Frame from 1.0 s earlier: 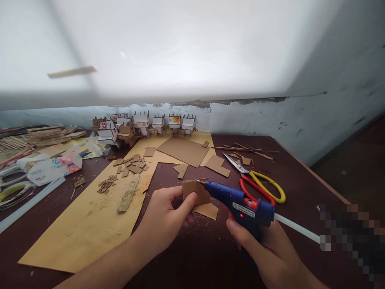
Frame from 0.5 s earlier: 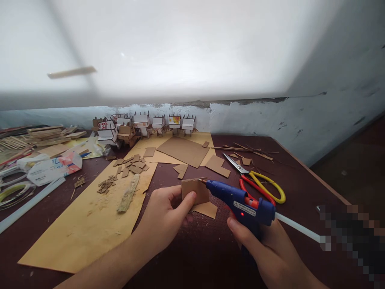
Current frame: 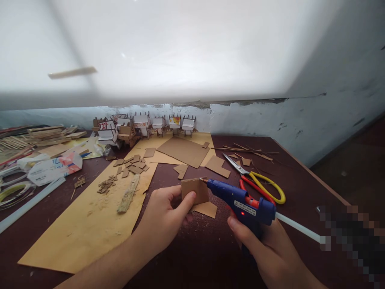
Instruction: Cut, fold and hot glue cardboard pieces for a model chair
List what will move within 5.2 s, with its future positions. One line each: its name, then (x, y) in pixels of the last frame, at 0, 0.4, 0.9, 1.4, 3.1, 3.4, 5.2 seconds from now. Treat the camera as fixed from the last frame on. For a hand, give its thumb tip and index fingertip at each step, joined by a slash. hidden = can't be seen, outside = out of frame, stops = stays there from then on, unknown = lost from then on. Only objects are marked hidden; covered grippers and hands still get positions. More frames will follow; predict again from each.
blue hot glue gun: (245, 206) (246, 205) (247, 204) (247, 203) (136, 197) stops
folded brown cardboard chair piece: (197, 195) (197, 195) (196, 194) (196, 193) (220, 230) (208, 209) (213, 215)
left hand: (198, 193)/(197, 207) (198, 192)/(196, 207) (197, 191)/(194, 207) (196, 190)/(194, 207) (211, 222)/(205, 243) (204, 203)/(199, 224) (213, 212)/(202, 231)
right hand: (229, 216)/(230, 227) (231, 214)/(234, 228) (230, 212)/(238, 229) (230, 210)/(246, 234) (166, 188)/(169, 189) (304, 176)/(311, 199) (343, 182)/(343, 203)

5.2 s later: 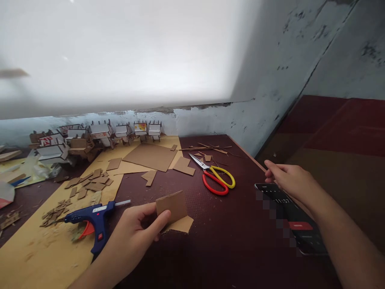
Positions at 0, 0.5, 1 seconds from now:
left hand: (172, 209)/(165, 230) (171, 209)/(167, 227) (174, 211)/(173, 229)
right hand: (265, 162)/(267, 176) (257, 164)/(256, 173) (191, 176)/(193, 173)

